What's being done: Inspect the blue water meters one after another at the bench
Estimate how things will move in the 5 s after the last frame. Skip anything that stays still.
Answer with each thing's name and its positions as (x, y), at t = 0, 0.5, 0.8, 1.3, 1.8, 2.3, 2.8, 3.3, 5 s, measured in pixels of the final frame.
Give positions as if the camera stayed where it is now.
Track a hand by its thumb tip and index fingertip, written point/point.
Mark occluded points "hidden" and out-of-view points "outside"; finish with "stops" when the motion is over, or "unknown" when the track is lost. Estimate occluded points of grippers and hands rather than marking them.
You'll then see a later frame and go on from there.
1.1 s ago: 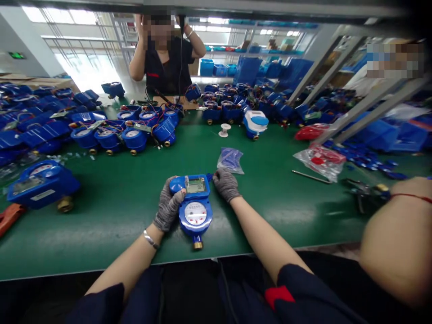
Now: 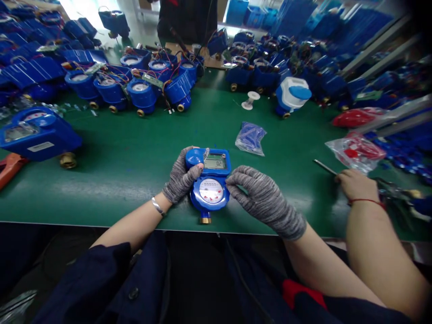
left hand: (201, 166)/(196, 150) (201, 166)/(195, 151) (201, 168)/(195, 150) (200, 166)/(195, 150) (199, 166)/(194, 151) (196, 164)/(191, 150) (197, 166)/(192, 150) (197, 165)/(192, 150) (189, 161)/(195, 150)
right hand: (230, 186)/(227, 185) (243, 226)/(228, 207) (232, 264)/(218, 251) (271, 280)/(250, 266) unknown

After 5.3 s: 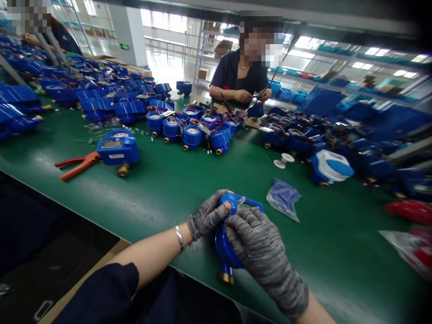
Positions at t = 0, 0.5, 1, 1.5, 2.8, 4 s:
blue water meter: (233, 227) (233, 229) (241, 232) (243, 230) (237, 228) (228, 225)
left hand: (230, 206)/(233, 195) (230, 206)/(231, 194) (231, 204)/(232, 194) (230, 202)/(231, 191) (231, 199)/(232, 189) (221, 245)/(216, 205)
right hand: (228, 221)/(222, 214) (226, 228)/(220, 223) (245, 236)/(241, 225) (266, 216)/(263, 216) (260, 229)/(254, 223) (264, 222)/(256, 225)

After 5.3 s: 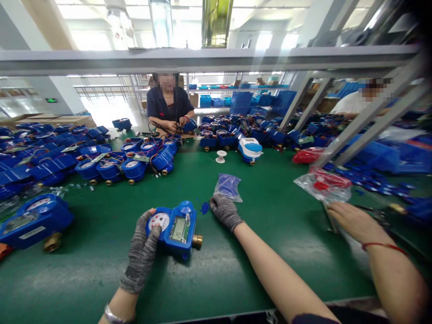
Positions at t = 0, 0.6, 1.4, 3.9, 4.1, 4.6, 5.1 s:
blue water meter: (173, 229) (174, 228) (174, 231) (101, 206) (124, 201) stops
left hand: (158, 222)/(154, 211) (158, 220)/(159, 212) (157, 223)/(159, 215) (144, 233)/(142, 215) (177, 234)/(177, 224) (185, 225)/(186, 220) (185, 227)/(187, 221)
right hand: (213, 201)/(212, 202) (198, 218)/(197, 217) (193, 220)/(196, 228) (233, 222)/(231, 216) (215, 220)/(216, 200) (204, 211)/(201, 207) (211, 210)/(206, 207)

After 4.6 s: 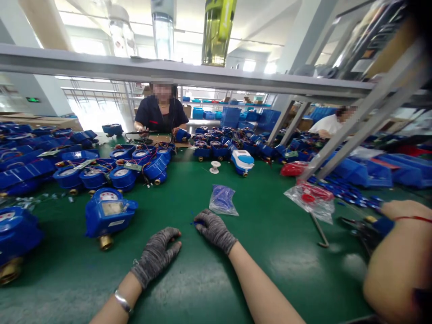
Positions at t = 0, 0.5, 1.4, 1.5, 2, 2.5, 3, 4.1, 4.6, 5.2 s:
left hand: (178, 242)/(179, 236) (179, 245)/(180, 237) (179, 246)/(181, 237) (179, 246)/(181, 237) (201, 254)/(202, 231) (196, 248)/(197, 232) (192, 243)/(193, 225) (192, 233)/(189, 217) (189, 233)/(189, 219) (197, 243)/(200, 226)
right hand: (198, 225)/(195, 221) (206, 224)/(201, 221) (206, 227)/(201, 225) (204, 230)/(197, 225) (211, 226)/(204, 223) (213, 223)/(205, 215) (209, 223)/(200, 213) (209, 218)/(202, 210) (211, 219)/(205, 210) (208, 223)/(202, 219)

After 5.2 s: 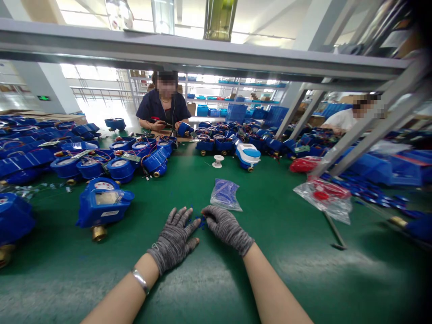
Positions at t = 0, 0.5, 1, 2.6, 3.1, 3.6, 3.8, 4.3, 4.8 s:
blue water meter: (420, 230) (420, 230) (420, 230) (282, 242) outside outside outside outside outside
left hand: (196, 239)/(199, 221) (194, 235)/(195, 218) (197, 235)/(198, 219) (185, 219)/(186, 210) (153, 285)/(166, 248) (120, 312)/(110, 260) outside/(135, 296) outside/(116, 314) (148, 323)/(114, 313)
right hand: (209, 218)/(202, 214) (210, 220)/(201, 218) (207, 222)/(200, 220) (282, 248)/(273, 206) (224, 223)/(219, 207) (214, 227)/(211, 227) (213, 229)/(212, 229) (195, 295)/(194, 297) (180, 303)/(179, 302)

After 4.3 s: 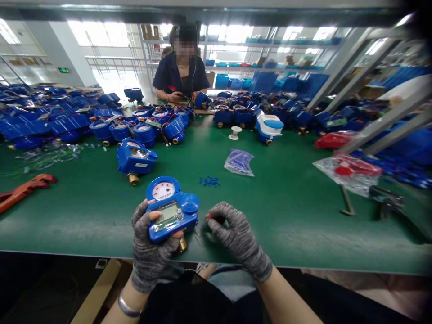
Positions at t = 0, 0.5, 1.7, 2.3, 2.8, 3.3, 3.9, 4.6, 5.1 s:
blue water meter: (170, 211) (168, 206) (169, 203) (170, 198) (161, 197) (157, 189) (155, 187) stops
left hand: (179, 228)/(158, 215) (178, 227)/(157, 215) (178, 227)/(158, 216) (163, 228)/(163, 211) (171, 215)/(167, 199) (180, 203)/(174, 188) (183, 202)/(178, 190) stops
right hand: (210, 219)/(210, 220) (199, 222)/(198, 222) (195, 216)/(194, 224) (222, 183)/(221, 182) (223, 180)/(222, 182) (199, 215)/(196, 213) (202, 206)/(200, 205) (201, 207)/(198, 201) (204, 213)/(199, 203)

